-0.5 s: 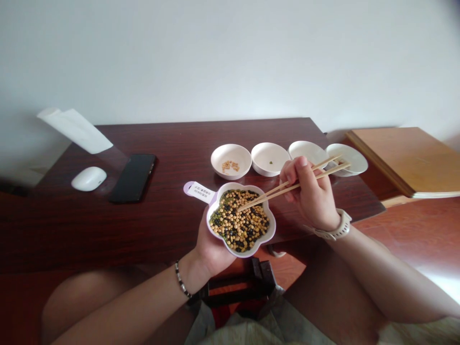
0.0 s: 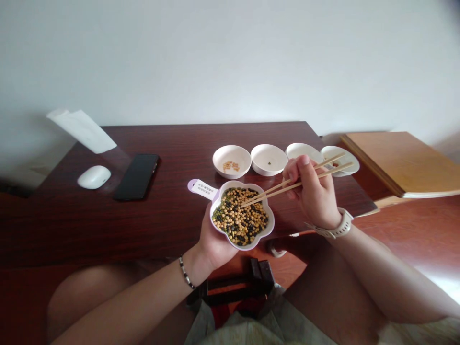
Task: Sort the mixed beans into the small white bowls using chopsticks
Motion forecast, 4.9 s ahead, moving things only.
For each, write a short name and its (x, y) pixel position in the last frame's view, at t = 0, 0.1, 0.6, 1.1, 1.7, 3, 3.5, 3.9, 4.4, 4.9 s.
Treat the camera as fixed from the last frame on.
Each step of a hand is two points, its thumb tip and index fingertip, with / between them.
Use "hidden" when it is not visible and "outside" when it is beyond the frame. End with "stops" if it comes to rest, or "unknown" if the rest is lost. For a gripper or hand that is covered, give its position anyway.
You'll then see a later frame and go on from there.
pair of wooden chopsticks: (295, 183) (293, 185) (300, 183) (291, 186) (331, 163) (322, 180) (292, 181) (278, 181) (274, 184) (274, 182)
black bean: hidden hidden hidden (239, 209) (267, 179) hidden hidden hidden hidden hidden
right hand: (303, 156)/(296, 182) (299, 158)/(293, 184) (312, 153)/(304, 180) (297, 159)/(289, 185) (350, 130)/(335, 159) (336, 154)/(322, 177) (299, 157)/(290, 179) (286, 155)/(282, 175) (284, 159)/(277, 178) (286, 157)/(281, 177)

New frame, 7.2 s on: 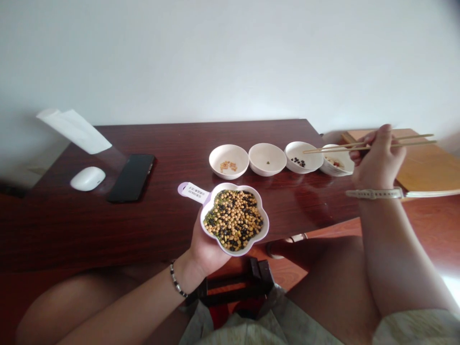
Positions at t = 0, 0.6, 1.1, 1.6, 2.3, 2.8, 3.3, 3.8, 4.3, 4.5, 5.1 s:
pair of wooden chopsticks: (368, 146) (367, 145) (351, 147) (356, 143) (353, 142) (355, 143) (357, 142) (353, 142) (356, 142) stops
right hand: (390, 127)/(372, 142) (381, 126)/(360, 144) (353, 129)/(339, 149) (362, 124)/(349, 144) (358, 121)/(344, 143) (361, 123)/(348, 143) (365, 121)/(350, 143) (355, 124)/(344, 144) (361, 123)/(349, 143) stops

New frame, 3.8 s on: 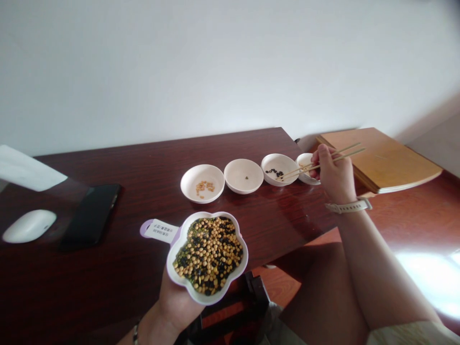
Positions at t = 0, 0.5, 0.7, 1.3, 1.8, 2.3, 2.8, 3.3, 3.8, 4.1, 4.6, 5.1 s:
pair of wooden chopsticks: (321, 162) (324, 162) (324, 161) (325, 161) (331, 155) (264, 174) (249, 191) (232, 209) (232, 209) (235, 207) (259, 185) (254, 178)
yellow soybean: hidden hidden hidden (281, 179) (274, 162) (213, 187) hidden hidden hidden hidden hidden hidden
yellow soybean: hidden hidden hidden hidden hidden hidden hidden hidden hidden (196, 246) (216, 211) hidden
right hand: (320, 145)/(313, 163) (325, 143)/(318, 161) (324, 144)/(316, 162) (326, 144)/(318, 161) (344, 132)/(336, 153) (274, 150)/(268, 171) (252, 162)/(255, 184) (229, 182)/(234, 202) (229, 184)/(234, 203) (232, 178)/(239, 199) (263, 157)/(267, 178) (261, 156)/(258, 173)

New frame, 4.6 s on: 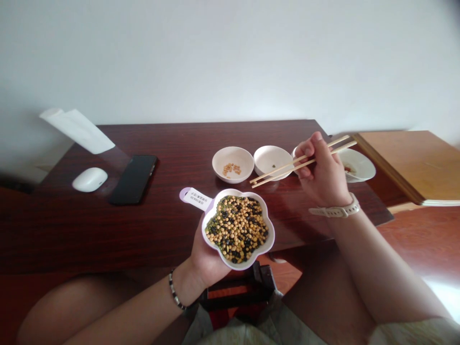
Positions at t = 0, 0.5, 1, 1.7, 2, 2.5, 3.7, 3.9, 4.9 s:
pair of wooden chopsticks: (303, 162) (295, 156) (285, 170) (272, 182) (276, 181) (361, 143) (341, 149) (311, 163) (258, 193)
black bean: hidden hidden hidden hidden (233, 212) (296, 154) hidden hidden hidden
right hand: (318, 130)/(311, 157) (310, 131)/(299, 153) (296, 137)/(294, 162) (275, 153)/(274, 177) (281, 147)/(280, 172) (370, 117)/(375, 135) (354, 118)/(353, 141) (321, 128)/(320, 154) (253, 165)/(256, 187)

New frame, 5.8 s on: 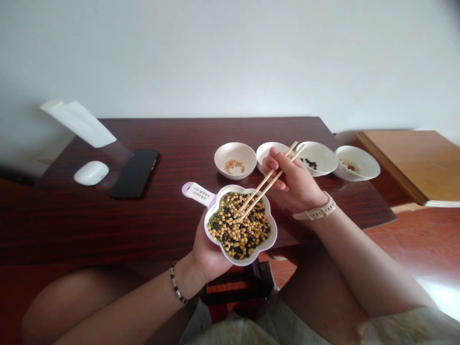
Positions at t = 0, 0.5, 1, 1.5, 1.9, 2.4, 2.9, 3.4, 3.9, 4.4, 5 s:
pair of wooden chopsticks: (269, 182) (293, 156) (293, 159) (280, 169) (267, 182) (269, 179) (267, 182) (264, 183) (274, 175) (290, 158) (290, 159)
yellow soybean: (237, 220) (243, 168) hidden hidden hidden hidden hidden hidden hidden hidden hidden
yellow soybean: hidden hidden hidden hidden hidden hidden hidden hidden (234, 208) (240, 170) hidden
right hand: (273, 146)/(276, 169) (304, 131)/(294, 155) (294, 138)/(285, 164) (291, 133)/(291, 159) (268, 150)/(269, 171) (270, 148)/(271, 171) (268, 150)/(270, 172) (266, 153)/(267, 175) (280, 139)/(283, 164) (299, 133)/(291, 158) (296, 137)/(286, 161)

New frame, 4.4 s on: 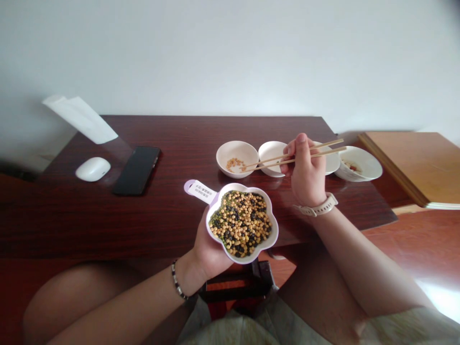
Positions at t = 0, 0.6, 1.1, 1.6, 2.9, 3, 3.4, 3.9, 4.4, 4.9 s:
pair of wooden chopsticks: (293, 157) (293, 158) (293, 158) (294, 158) (275, 176) (276, 175) (275, 175) (269, 179) (279, 171) (280, 171)
right hand: (303, 132)/(294, 157) (301, 136)/(289, 160) (299, 137)/(288, 161) (298, 137)/(288, 161) (273, 147)/(277, 171) (273, 146)/(277, 170) (275, 146)/(277, 169) (271, 149)/(270, 172) (285, 137)/(288, 161) (283, 140)/(285, 164)

